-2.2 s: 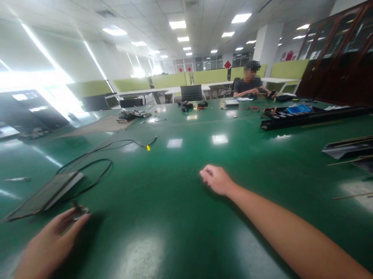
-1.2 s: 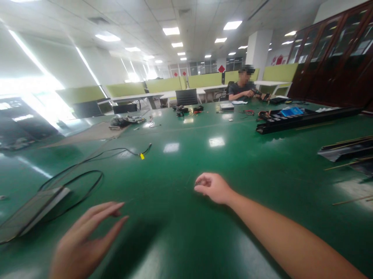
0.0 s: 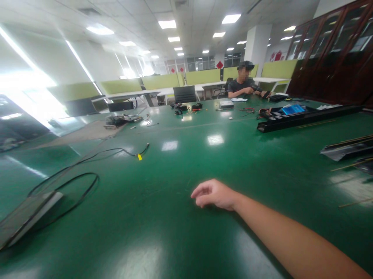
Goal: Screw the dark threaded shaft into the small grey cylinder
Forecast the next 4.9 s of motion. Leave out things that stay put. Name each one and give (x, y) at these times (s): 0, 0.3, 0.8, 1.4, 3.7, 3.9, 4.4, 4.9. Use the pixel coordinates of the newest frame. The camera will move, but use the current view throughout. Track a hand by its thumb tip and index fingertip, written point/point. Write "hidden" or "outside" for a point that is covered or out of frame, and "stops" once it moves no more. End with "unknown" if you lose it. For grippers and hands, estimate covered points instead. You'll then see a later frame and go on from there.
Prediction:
small grey cylinder with dark threaded shaft: hidden hidden hidden (167, 205) (188, 198) stops

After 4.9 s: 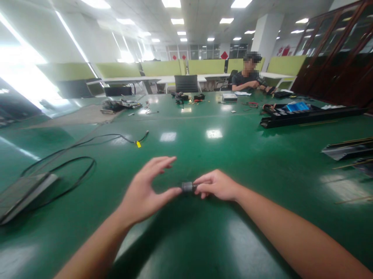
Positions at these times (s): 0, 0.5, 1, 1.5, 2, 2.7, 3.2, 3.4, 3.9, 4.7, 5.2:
left hand: (179, 186)/(176, 163) (191, 195)/(191, 183) stops

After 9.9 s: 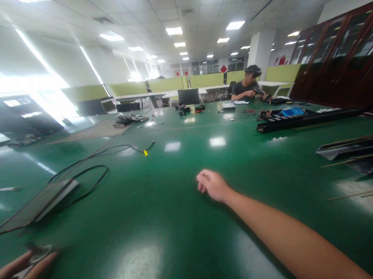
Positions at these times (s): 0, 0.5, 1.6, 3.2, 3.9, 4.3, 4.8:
small grey cylinder with dark threaded shaft: (115, 205) (20, 267) (20, 267) (118, 194) (188, 179) stops
right hand: (197, 178)/(198, 182) (192, 192)/(190, 189) (192, 204)/(188, 200) (193, 204)/(190, 197) (204, 186)/(199, 173) (204, 186)/(199, 177) (202, 186)/(198, 180)

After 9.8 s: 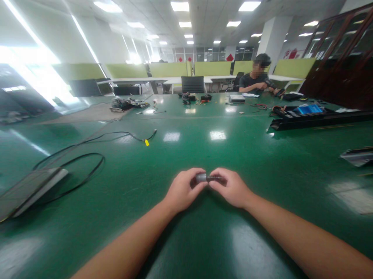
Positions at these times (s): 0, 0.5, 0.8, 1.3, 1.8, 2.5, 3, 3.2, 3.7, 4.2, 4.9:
small grey cylinder with dark threaded shaft: (202, 177) (202, 178) (201, 177) (201, 177) (200, 176) (199, 175) (199, 175) (198, 175) (198, 174) (198, 173) (186, 166)
left hand: (205, 183)/(205, 174) (205, 184)/(205, 174) (204, 184)/(204, 173) (204, 183)/(204, 172) (202, 182)/(202, 171) (202, 180)/(202, 170) (201, 179)/(202, 170) (202, 179)/(201, 170) (201, 179)/(201, 169) (200, 179)/(201, 169) (192, 168)/(186, 157)
right hand: (212, 182)/(209, 180) (212, 180)/(210, 180) (212, 180)/(210, 180) (212, 180)/(210, 179) (213, 178)/(211, 178) (214, 177)/(212, 176) (215, 176)/(213, 176) (216, 176)/(214, 177) (217, 176)/(214, 176) (217, 175)/(215, 176) (217, 173)/(215, 173)

